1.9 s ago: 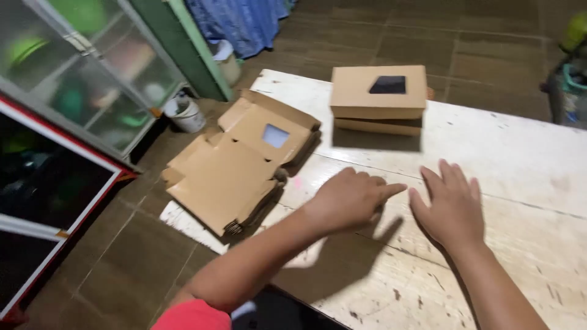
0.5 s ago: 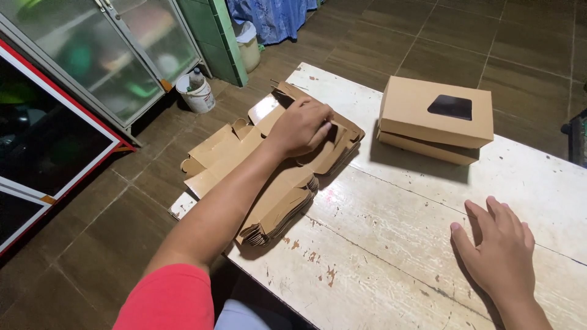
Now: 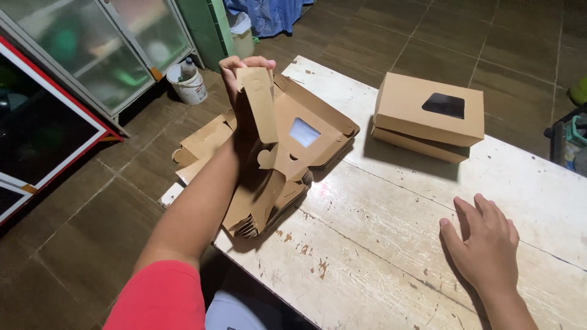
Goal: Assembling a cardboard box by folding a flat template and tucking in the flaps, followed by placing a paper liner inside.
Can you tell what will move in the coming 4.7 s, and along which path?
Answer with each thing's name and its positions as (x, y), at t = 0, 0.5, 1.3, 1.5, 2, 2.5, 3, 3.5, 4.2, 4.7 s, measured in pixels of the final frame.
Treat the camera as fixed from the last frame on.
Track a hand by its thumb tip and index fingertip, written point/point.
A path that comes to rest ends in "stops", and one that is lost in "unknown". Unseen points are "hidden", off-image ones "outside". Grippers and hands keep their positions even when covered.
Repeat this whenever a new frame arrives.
flat brown cardboard box template with window: (260, 156) (240, 141) outside outside (478, 313) (479, 289) (467, 286) (467, 285) stops
left hand: (258, 72)/(243, 72) (240, 40)/(225, 39) (527, 231)/(550, 190) (461, 234)/(437, 181) (502, 281)/(519, 259) (515, 316)/(523, 266) (510, 309)/(520, 264) stops
right hand: (445, 220)/(456, 202) (445, 222)/(455, 202) (560, 235)/(558, 226) (570, 240)/(558, 230) (551, 275)/(552, 248) (555, 264)/(560, 248) (531, 283)/(534, 292) (526, 294)/(543, 303) (560, 297)/(563, 298) (556, 279)/(545, 249)

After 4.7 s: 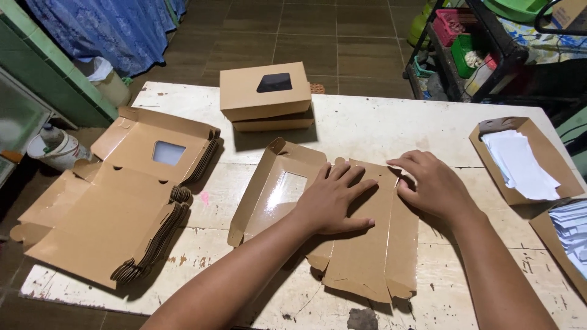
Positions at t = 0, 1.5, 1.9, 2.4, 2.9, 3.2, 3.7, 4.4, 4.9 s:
flat brown cardboard box template with window: (330, 220) (334, 231) (334, 230) (349, 235) (358, 235) (357, 228) (354, 229) stops
left hand: (373, 223)/(376, 183) (339, 182)/(337, 174) (339, 182)/(337, 174) (355, 195)/(360, 174) (360, 203)/(346, 163) (363, 193)/(355, 167) (342, 166)/(342, 165) stops
right hand: (403, 183)/(389, 165) (364, 220)/(367, 217) (361, 218)/(365, 213) (396, 199)/(382, 174) (408, 200)/(412, 196) (411, 198)/(402, 196) (381, 212)/(387, 215) (374, 221)/(380, 214) (405, 205)/(396, 191)

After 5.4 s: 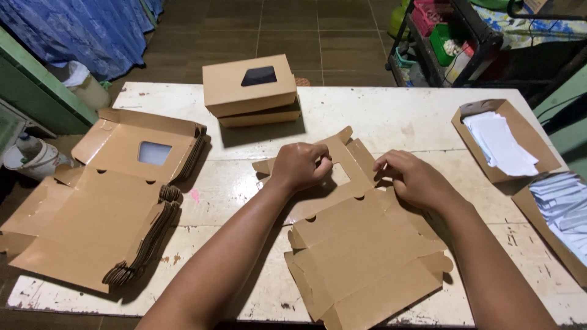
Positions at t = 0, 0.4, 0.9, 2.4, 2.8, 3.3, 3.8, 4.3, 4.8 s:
flat brown cardboard box template with window: (345, 218) (345, 222) (346, 223) (350, 237) stops
left hand: (326, 160)/(325, 161) (327, 162)/(327, 165) (327, 162)/(326, 166) (345, 189)/(345, 185) (345, 192)/(345, 187) (348, 199)/(348, 192) (347, 200)/(350, 191) (351, 197)/(349, 191) (355, 205)/(350, 195)
right hand: (398, 182)/(378, 173) (389, 180)/(372, 170) (365, 193)/(357, 185) (378, 168)/(389, 174) (381, 169)/(385, 155) (368, 172)/(371, 167) (368, 173)/(370, 171) (368, 173)/(370, 171) (369, 172)/(361, 156)

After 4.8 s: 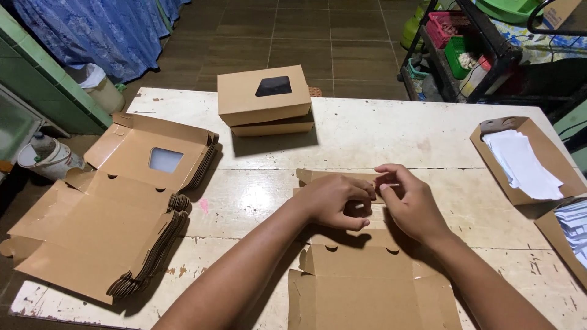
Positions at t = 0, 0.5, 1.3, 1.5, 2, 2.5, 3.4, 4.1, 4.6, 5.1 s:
flat brown cardboard box template with window: (363, 258) (368, 253) (369, 254) (370, 253) (369, 253) (372, 251) (368, 252) (367, 252) (372, 247) (376, 241)
left hand: (370, 223)/(364, 212) (338, 168)/(333, 146) (348, 184)/(357, 162) (349, 186)/(359, 164) (345, 179)/(355, 155) (333, 172)/(339, 158) (349, 179)/(344, 182) (349, 177)/(344, 181) (343, 173)/(352, 154) (336, 167)/(344, 147)
right hand: (384, 188)/(376, 171) (379, 196)/(378, 172) (379, 195)/(378, 172) (379, 194)/(377, 172) (379, 194)/(378, 171) (385, 194)/(392, 166) (377, 200)/(382, 199) (377, 198)/(375, 192) (403, 186)/(396, 176) (397, 182)/(403, 174)

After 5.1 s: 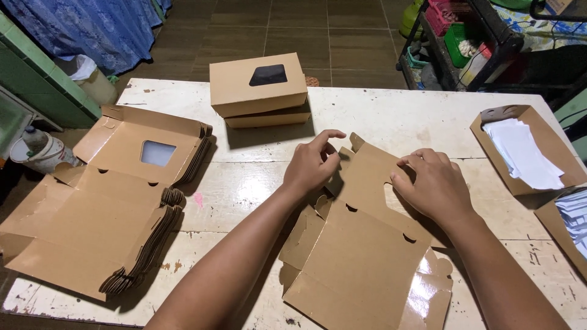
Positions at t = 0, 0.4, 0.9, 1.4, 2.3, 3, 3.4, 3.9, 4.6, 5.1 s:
flat brown cardboard box template with window: (374, 234) (375, 234) (380, 236) (379, 237) (380, 234) (384, 231) (384, 230) (389, 225) (388, 223) (388, 220)
left hand: (333, 159)/(342, 139) (340, 168)/(355, 147) (351, 183)/(353, 173) (353, 184)/(355, 176) (332, 175)/(353, 135) (356, 184)/(357, 182) (353, 203)/(352, 200) (374, 196)/(360, 191) (365, 179)/(368, 162) (349, 171)/(362, 134)
right hand: (395, 174)/(402, 166) (395, 176)/(401, 165) (395, 178)/(401, 166) (394, 179)/(400, 166) (368, 225)/(358, 185) (373, 201)/(369, 176) (376, 199)/(372, 174) (382, 190)/(383, 166) (384, 192)/(387, 169) (362, 219)/(359, 181)

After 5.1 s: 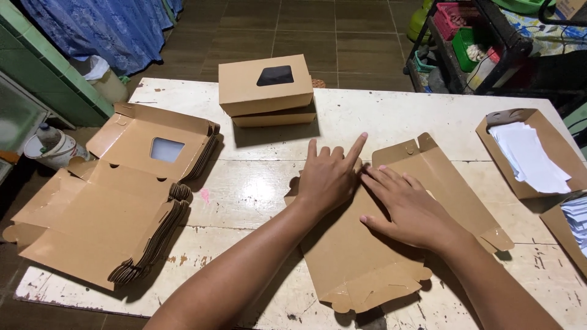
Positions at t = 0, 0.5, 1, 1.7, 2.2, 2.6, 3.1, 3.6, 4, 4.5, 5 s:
flat brown cardboard box template with window: (390, 220) (395, 212) (401, 209) (403, 207) (406, 206) stops
left hand: (352, 171)/(365, 134) (352, 184)/(374, 171) (347, 189)/(346, 184) (346, 186)/(359, 175) (343, 157)/(351, 144) (339, 152)/(338, 127) (336, 153)/(335, 152) (327, 166)/(335, 158) (330, 163)/(333, 154) (325, 148)/(327, 144) (329, 143)/(328, 120)
right hand: (364, 218)/(361, 181) (370, 206)/(381, 172) (372, 200)/(388, 169) (377, 199)/(389, 168) (355, 226)/(360, 179) (355, 206)/(368, 165) (358, 200)/(372, 164) (359, 200)/(372, 163) (361, 203)/(374, 164) (354, 225)/(369, 169) (356, 235)/(362, 172)

